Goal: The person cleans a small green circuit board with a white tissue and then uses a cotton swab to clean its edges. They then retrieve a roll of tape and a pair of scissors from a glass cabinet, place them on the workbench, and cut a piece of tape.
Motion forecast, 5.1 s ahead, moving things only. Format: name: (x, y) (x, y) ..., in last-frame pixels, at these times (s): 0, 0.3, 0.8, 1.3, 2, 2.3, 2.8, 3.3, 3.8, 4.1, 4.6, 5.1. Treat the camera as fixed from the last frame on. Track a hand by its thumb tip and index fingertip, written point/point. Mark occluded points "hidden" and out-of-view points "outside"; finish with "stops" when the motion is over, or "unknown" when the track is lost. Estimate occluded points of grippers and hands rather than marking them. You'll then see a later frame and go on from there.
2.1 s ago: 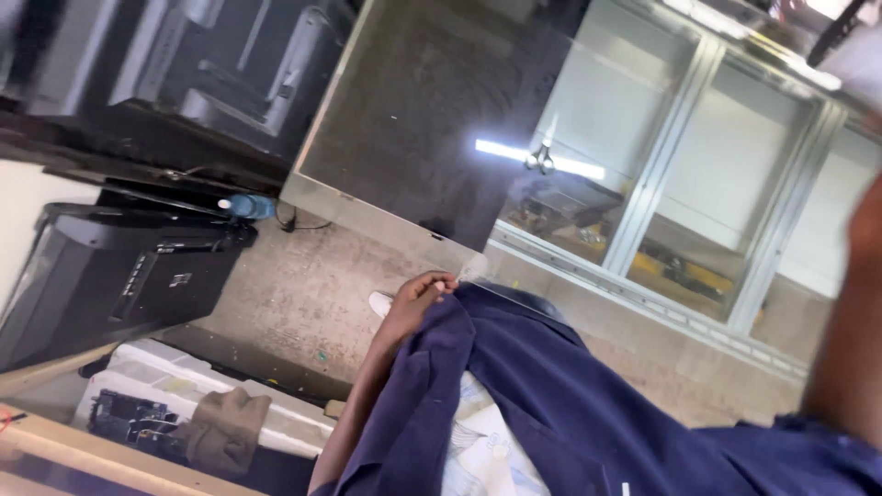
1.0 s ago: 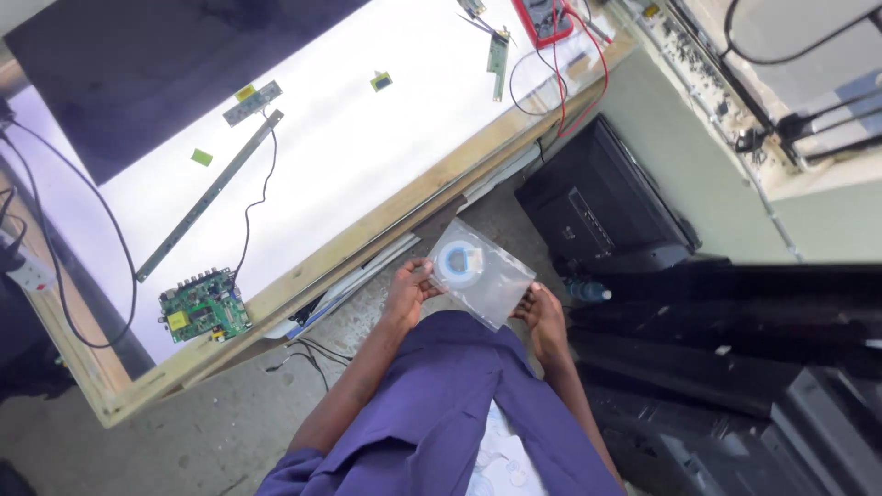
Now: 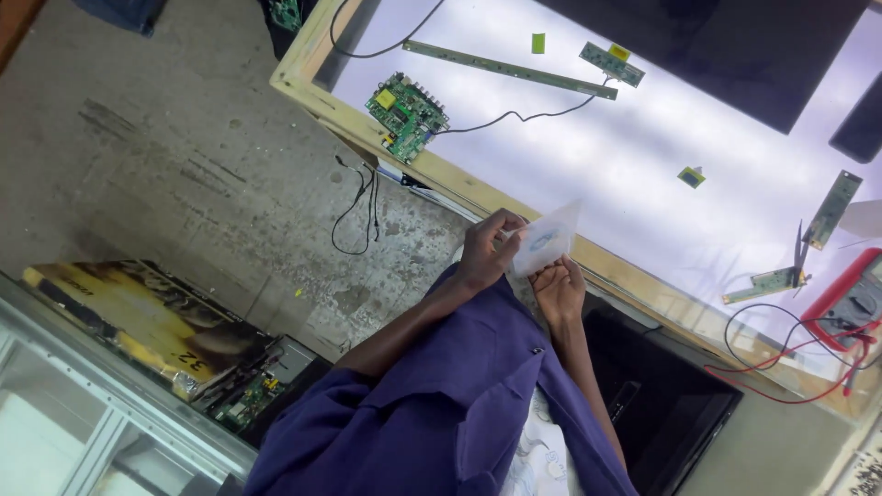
clear plastic bag: (546, 238) (542, 210) (516, 174) (544, 151) (570, 161) stops
blue tape reel: (542, 241) (538, 239) (544, 247) (567, 242) (522, 184) (532, 183) stops
left hand: (519, 232)/(524, 226) (514, 205)/(516, 205) (470, 162)/(469, 163) (488, 177)/(478, 129) (502, 179)/(504, 151) (515, 184)/(503, 152) (456, 319)/(444, 300) (424, 352)/(416, 340) (337, 418)/(334, 405) (288, 433)/(285, 420) outside outside
right hand: (568, 255)/(555, 252) (560, 247)/(551, 245) (567, 250)/(563, 240) (598, 249)/(591, 239) (539, 190)/(551, 186) (554, 205)/(575, 183) (540, 279)/(533, 277) (482, 318)/(475, 316) (356, 362)/(353, 363) (305, 369)/(305, 371) (190, 329)/(193, 334) (195, 315)/(198, 321)

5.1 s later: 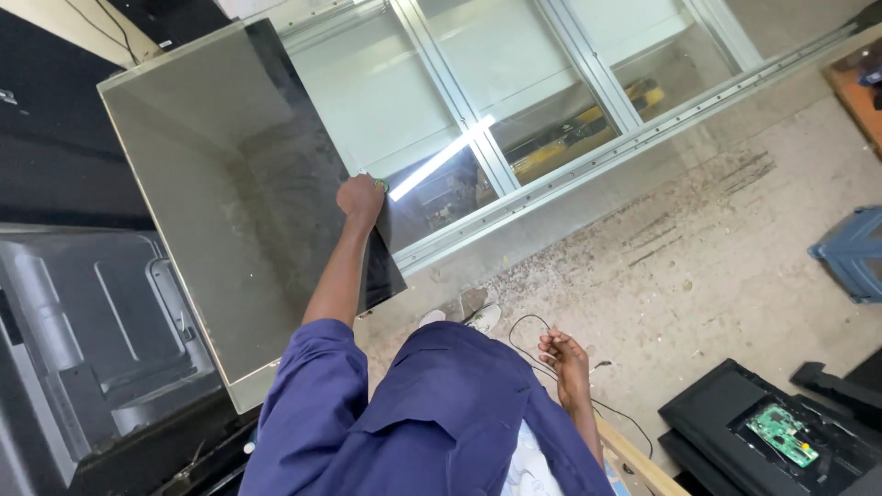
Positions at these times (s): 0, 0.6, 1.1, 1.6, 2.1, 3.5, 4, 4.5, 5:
green and black scissors: (375, 183) (507, 322) outside outside outside outside outside outside outside
left hand: (382, 183)/(370, 195) (499, 335)/(491, 339) outside outside outside outside outside outside outside
right hand: (555, 340)/(548, 333) (508, 375)/(504, 366) outside/(503, 491) outside outside outside outside outside outside

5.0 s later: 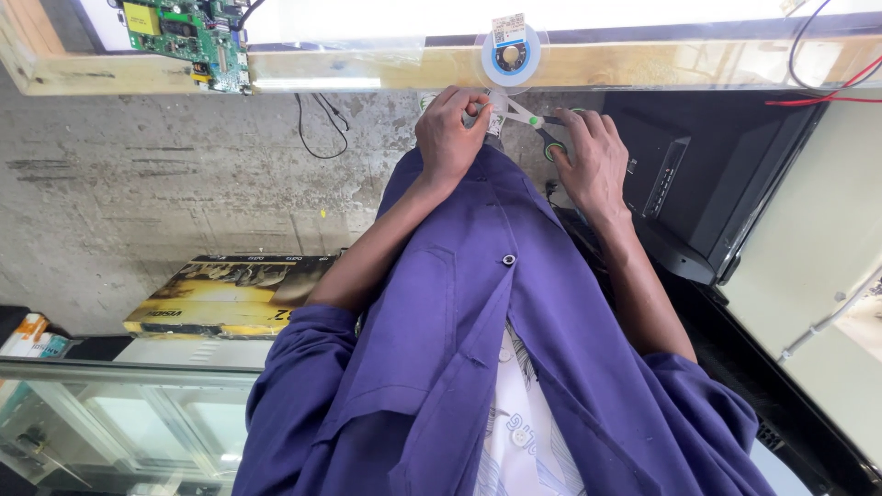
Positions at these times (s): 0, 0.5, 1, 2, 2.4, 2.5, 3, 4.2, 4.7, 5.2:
green and black scissors: (536, 121) (535, 120) (537, 123) (484, 101) (473, 93) (473, 93) (472, 92) (587, 22) stops
thin strip of tape: hidden hidden hidden (450, 81) (444, 85) (443, 85) hidden (493, 123) (562, 158) (561, 171)
left hand: (486, 106)/(485, 104) (498, 108)/(487, 110) (474, 105)/(476, 116) (432, 99)/(435, 107) (423, 97)/(428, 111) (423, 96)/(427, 110) (422, 99)/(426, 111) (473, 132)/(470, 142) (512, 182)/(495, 196) (519, 178)/(499, 209)
right hand: (560, 149)/(559, 112) (560, 148)/(558, 112) (560, 151)/(559, 114) (502, 127)/(487, 124) (490, 116)/(472, 110) (489, 115)/(473, 109) (487, 115)/(471, 111) (591, 57)/(608, 28) (601, 158)/(603, 145) (579, 171)/(588, 156)

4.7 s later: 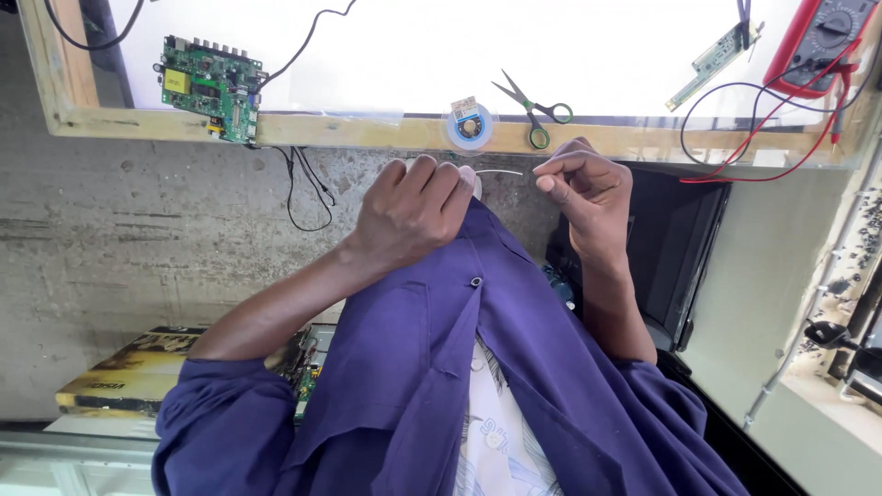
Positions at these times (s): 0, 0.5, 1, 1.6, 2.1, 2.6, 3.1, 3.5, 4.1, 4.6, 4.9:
thin strip of tape: (500, 171) (500, 180) (498, 180) (506, 175) (504, 177) (514, 177) (586, 120) (596, 17) (585, 2) (585, 5) outside
left hand: (458, 175)/(448, 195) (464, 174)/(450, 204) (464, 173)/(451, 201) (471, 164)/(458, 197) (472, 169)/(458, 200) (485, 175)/(465, 200) (508, 132)/(488, 131) (548, 3)/outside outside outside outside
right hand: (532, 177)/(535, 171) (516, 186)/(524, 178) (514, 181)/(521, 175) (529, 177)/(528, 174) (518, 184)/(527, 178) (532, 178)/(539, 175) (604, 119)/(610, 118) (618, 16)/(621, 19) outside stops

